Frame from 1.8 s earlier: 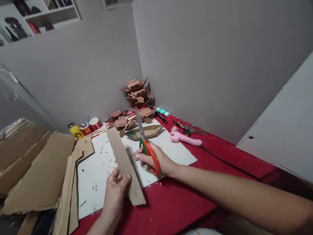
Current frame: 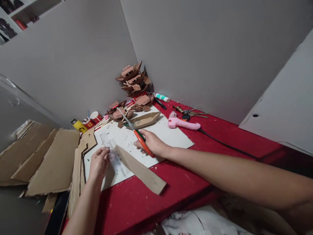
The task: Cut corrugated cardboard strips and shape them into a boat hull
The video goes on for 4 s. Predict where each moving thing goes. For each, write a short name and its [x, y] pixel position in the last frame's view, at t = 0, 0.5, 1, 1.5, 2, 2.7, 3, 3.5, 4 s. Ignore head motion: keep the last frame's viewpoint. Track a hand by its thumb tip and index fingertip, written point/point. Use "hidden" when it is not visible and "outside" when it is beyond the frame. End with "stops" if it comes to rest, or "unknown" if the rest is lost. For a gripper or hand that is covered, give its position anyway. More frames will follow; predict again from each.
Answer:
corrugated cardboard strip: [139, 170] [139, 170] [143, 172] [142, 178] [132, 185] [130, 175] stops
scissors with orange and green handles: [135, 133] [133, 142] [137, 137] [134, 137] [134, 140] [138, 137] [140, 136] [142, 132] [142, 131]
metal ruler: [112, 154] [124, 149] [128, 143] [131, 143] [118, 141] stops
left hand: [111, 149]/[109, 150] [120, 147]/[119, 150] [121, 154]/[115, 155] [121, 151]/[115, 153] [115, 148]/[117, 152] [127, 142]/[131, 145] [133, 150]/[137, 148] [133, 150]/[137, 146] [134, 150]/[138, 144]
right hand: [132, 146]/[138, 139] [130, 158]/[135, 148] [137, 149]/[139, 144] [139, 148]/[141, 144] [137, 151]/[139, 146] [132, 153]/[138, 145] [133, 152]/[138, 144] [135, 149]/[140, 141] [134, 147]/[140, 140]

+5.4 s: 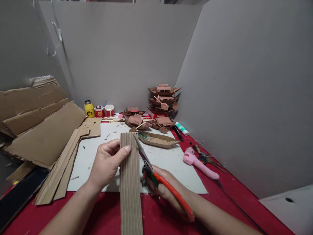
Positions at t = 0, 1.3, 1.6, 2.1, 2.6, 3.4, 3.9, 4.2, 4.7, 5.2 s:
corrugated cardboard strip: [131, 185] [129, 188] [130, 188] [131, 190] [129, 191] [99, 213] [120, 153] [126, 140] [90, 120] [96, 120]
scissors with orange and green handles: [154, 174] [155, 175] [155, 176] [155, 176] [153, 174] [161, 157] [180, 149] [171, 157] [153, 174] [149, 176]
left hand: [131, 147]/[134, 143] [134, 149]/[137, 148] [135, 150]/[137, 149] [134, 150]/[136, 153] [133, 151]/[137, 149] [140, 183]/[138, 188] [142, 162]/[145, 169] [148, 159]/[147, 161] [116, 136]/[114, 140] [122, 142]/[121, 145]
right hand: [159, 187]/[146, 183] [152, 188]/[150, 184] [153, 185]/[150, 185] [151, 183]/[151, 188] [149, 181]/[156, 188] [152, 167]/[153, 175] [161, 155]/[163, 157] [156, 162]/[159, 162] [159, 191]/[152, 186] [156, 195]/[151, 190]

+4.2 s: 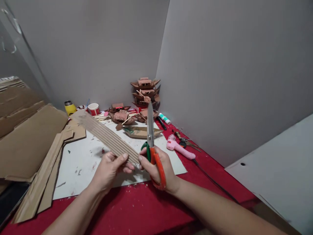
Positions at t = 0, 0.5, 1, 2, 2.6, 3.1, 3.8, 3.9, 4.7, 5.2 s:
corrugated cardboard strip: [109, 138] [64, 124] [72, 123] [74, 126] [81, 131] [81, 136] [88, 137] [87, 136] [101, 143] [116, 152]
scissors with orange and green handles: [152, 148] [136, 167] [133, 170] [134, 172] [135, 172] [135, 171] [137, 171] [137, 170] [137, 167] [145, 147]
left hand: [130, 154]/[131, 156] [95, 137]/[94, 141] [103, 142]/[102, 145] [104, 142]/[104, 144] [108, 144]/[110, 146] [104, 143]/[105, 146] [107, 146]/[111, 145] [107, 146]/[110, 146] [119, 152]/[122, 155] [129, 163]/[134, 160]
right hand: [139, 155]/[142, 155] [140, 181]/[137, 178] [138, 186]/[136, 182] [133, 181]/[140, 186] [133, 180]/[141, 185] [132, 179]/[139, 183] [133, 179]/[142, 183] [132, 180]/[141, 182] [132, 177]/[139, 178] [140, 153]/[145, 161]

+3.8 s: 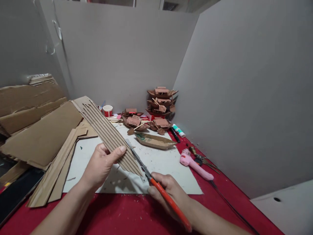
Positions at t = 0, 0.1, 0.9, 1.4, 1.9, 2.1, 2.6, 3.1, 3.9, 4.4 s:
corrugated cardboard strip: [108, 135] [107, 134] [119, 143] [132, 155] [151, 164] [160, 153] [166, 137] [118, 109] [132, 189] [138, 193]
scissors with orange and green handles: [151, 180] [150, 178] [151, 175] [160, 155] [168, 152] [182, 148] [192, 146] [179, 142] [152, 169] [150, 175]
left hand: [126, 147]/[128, 147] [125, 147]/[128, 148] [136, 156]/[138, 160] [145, 169]/[150, 167] [155, 189]/[158, 188] [155, 189]/[153, 193] [140, 157]/[137, 160] [88, 129]/[84, 129] [120, 143]/[118, 141] [126, 146]/[122, 144]
right hand: [146, 187]/[154, 194] [145, 187]/[154, 192] [145, 185]/[151, 187] [155, 161]/[158, 171] [156, 164]/[159, 164] [165, 153]/[168, 155] [173, 147]/[173, 151] [178, 142]/[169, 150] [154, 181]/[156, 184] [148, 188]/[151, 187]

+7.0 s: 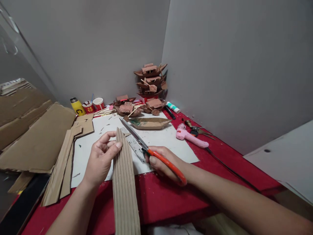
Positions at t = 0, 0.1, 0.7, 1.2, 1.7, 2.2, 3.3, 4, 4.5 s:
corrugated cardboard strip: [125, 184] [124, 184] [120, 180] [118, 138] [120, 140] [98, 143] [150, 114] [155, 115] [154, 117]
scissors with orange and green handles: [148, 151] [148, 151] [148, 147] [165, 129] [165, 129] [162, 129] [187, 94] [172, 97] [168, 101]
left hand: [122, 143]/[121, 136] [122, 144]/[121, 136] [114, 139]/[111, 133] [89, 130]/[82, 133] [128, 142]/[128, 144] [123, 140]/[126, 146] [125, 111]/[122, 117] [136, 113]/[133, 115] [136, 116]/[132, 116]
right hand: [146, 161]/[152, 164] [147, 161]/[151, 164] [146, 155]/[156, 160] [170, 130]/[156, 146] [153, 140]/[151, 142] [151, 140]/[151, 144] [182, 113]/[192, 114] [174, 111]/[181, 108] [171, 112]/[178, 109]

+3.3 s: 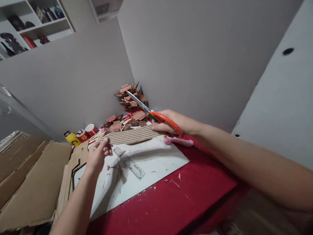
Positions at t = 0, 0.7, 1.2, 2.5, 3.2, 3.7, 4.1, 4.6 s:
corrugated cardboard strip: [130, 136] [141, 130] [141, 132] [140, 133] [141, 132] [132, 118] [100, 137] [25, 193]
scissors with orange and green handles: [151, 114] [149, 113] [148, 116] [147, 118] [145, 115] [148, 104] [135, 125] [138, 174]
left hand: [109, 139]/[109, 144] [125, 133]/[123, 135] [126, 135]/[123, 136] [127, 137]/[123, 139] [128, 137]/[124, 140] [121, 131]/[121, 132] [129, 142]/[129, 146] [78, 169]/[80, 175]
right hand: [154, 129]/[160, 128] [155, 123]/[159, 119] [154, 124]/[158, 121] [151, 127]/[153, 124] [151, 125]/[154, 119] [150, 116]/[154, 115] [129, 141]/[136, 138] [138, 194]/[142, 181]

